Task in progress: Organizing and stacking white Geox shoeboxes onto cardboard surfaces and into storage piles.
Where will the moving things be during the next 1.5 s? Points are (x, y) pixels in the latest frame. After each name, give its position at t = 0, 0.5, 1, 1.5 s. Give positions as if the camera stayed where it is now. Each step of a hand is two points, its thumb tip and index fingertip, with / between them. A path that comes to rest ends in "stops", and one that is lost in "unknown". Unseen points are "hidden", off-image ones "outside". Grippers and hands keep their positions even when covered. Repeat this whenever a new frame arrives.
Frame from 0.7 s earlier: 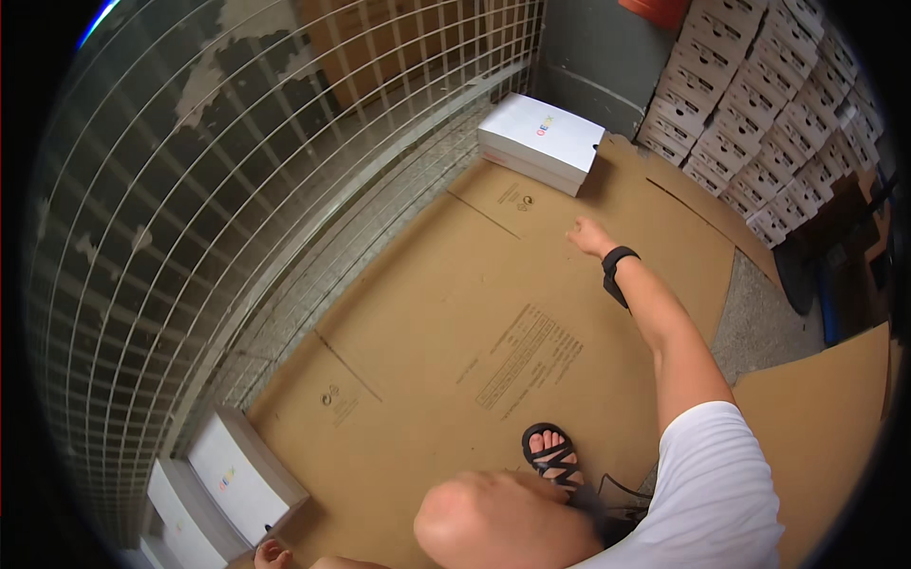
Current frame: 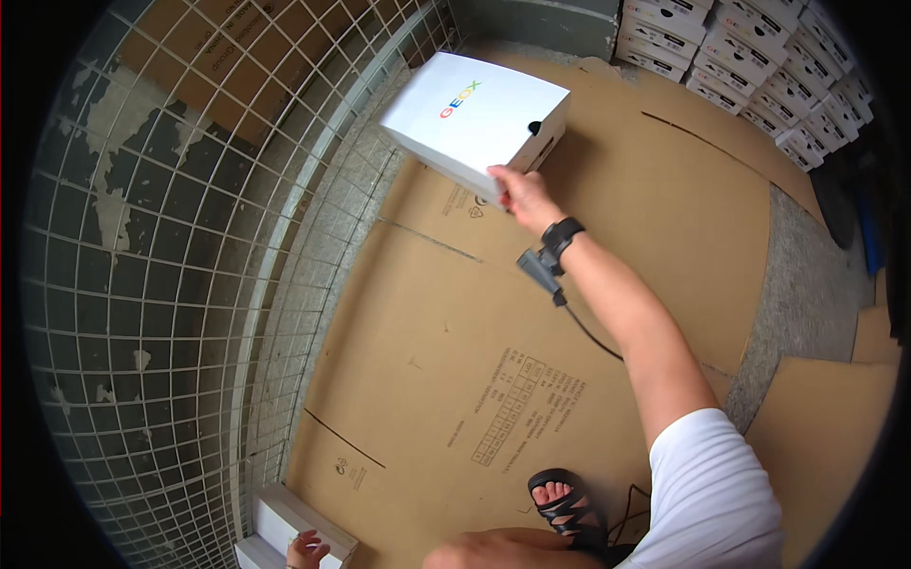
white Geox shoebox: (474, 122) (475, 215) (446, 445) (306, 510)
left hand: (324, 547)/(313, 532) (384, 507)/(370, 487) (446, 467)/(447, 459) (373, 538)/(330, 538)
right hand: (491, 169)/(498, 178) (450, 282)/(456, 289) (536, 414)/(538, 387) (345, 473)/(348, 450)

